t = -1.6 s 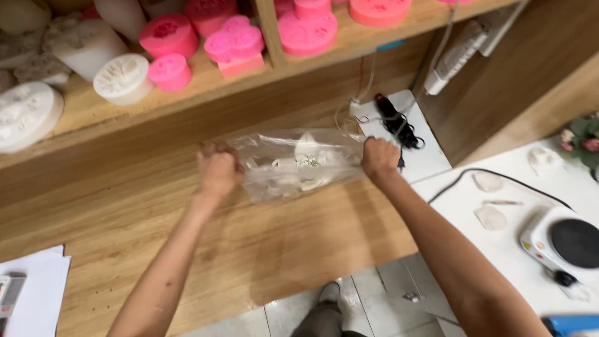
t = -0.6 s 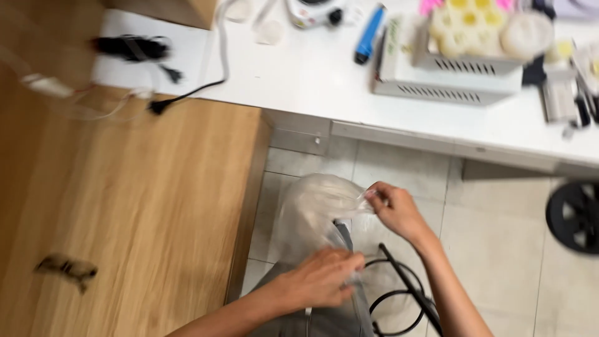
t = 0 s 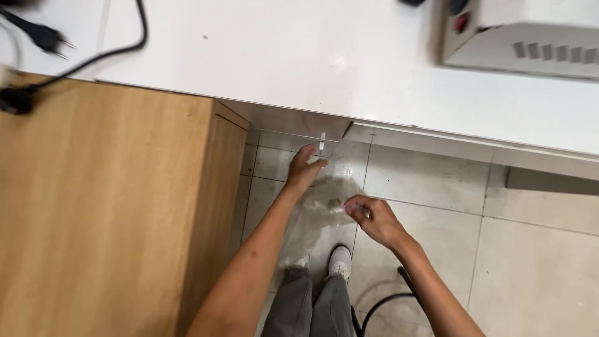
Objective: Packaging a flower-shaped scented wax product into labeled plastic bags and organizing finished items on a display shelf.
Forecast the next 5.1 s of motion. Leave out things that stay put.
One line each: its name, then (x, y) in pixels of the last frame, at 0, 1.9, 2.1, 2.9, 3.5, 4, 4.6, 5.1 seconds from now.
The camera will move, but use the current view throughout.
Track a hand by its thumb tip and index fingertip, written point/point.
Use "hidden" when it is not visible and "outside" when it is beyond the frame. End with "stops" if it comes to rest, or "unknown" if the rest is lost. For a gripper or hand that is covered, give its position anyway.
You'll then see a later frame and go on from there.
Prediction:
clear plastic bag: (320, 213) hidden hidden (306, 192) stops
right hand: (349, 210)/(345, 209) outside outside outside outside outside outside outside

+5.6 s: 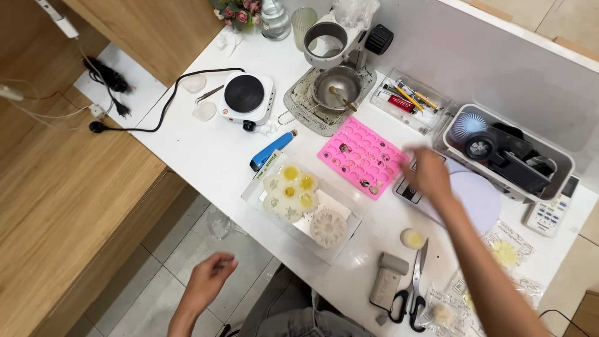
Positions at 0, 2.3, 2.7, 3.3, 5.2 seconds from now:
blue utility knife: (272, 150) (391, 104) stops
metal tweezers: (210, 94) (210, 94) (207, 89) (203, 78) hidden
left hand: (236, 261)/(233, 260) (367, 107)/(378, 91) (193, 85)/(193, 81) (190, 81)/(188, 78) (200, 117)/(188, 96)

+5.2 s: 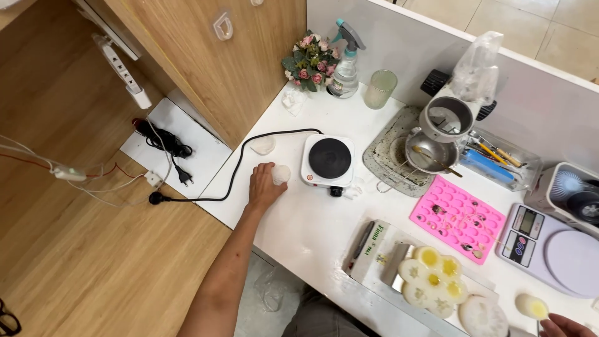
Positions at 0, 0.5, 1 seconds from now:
translucent petal-shaped silicone mold: (280, 174) (269, 140) (270, 145)
left hand: (286, 185)/(271, 164) (266, 127)/(265, 133) (270, 134)/(257, 129)

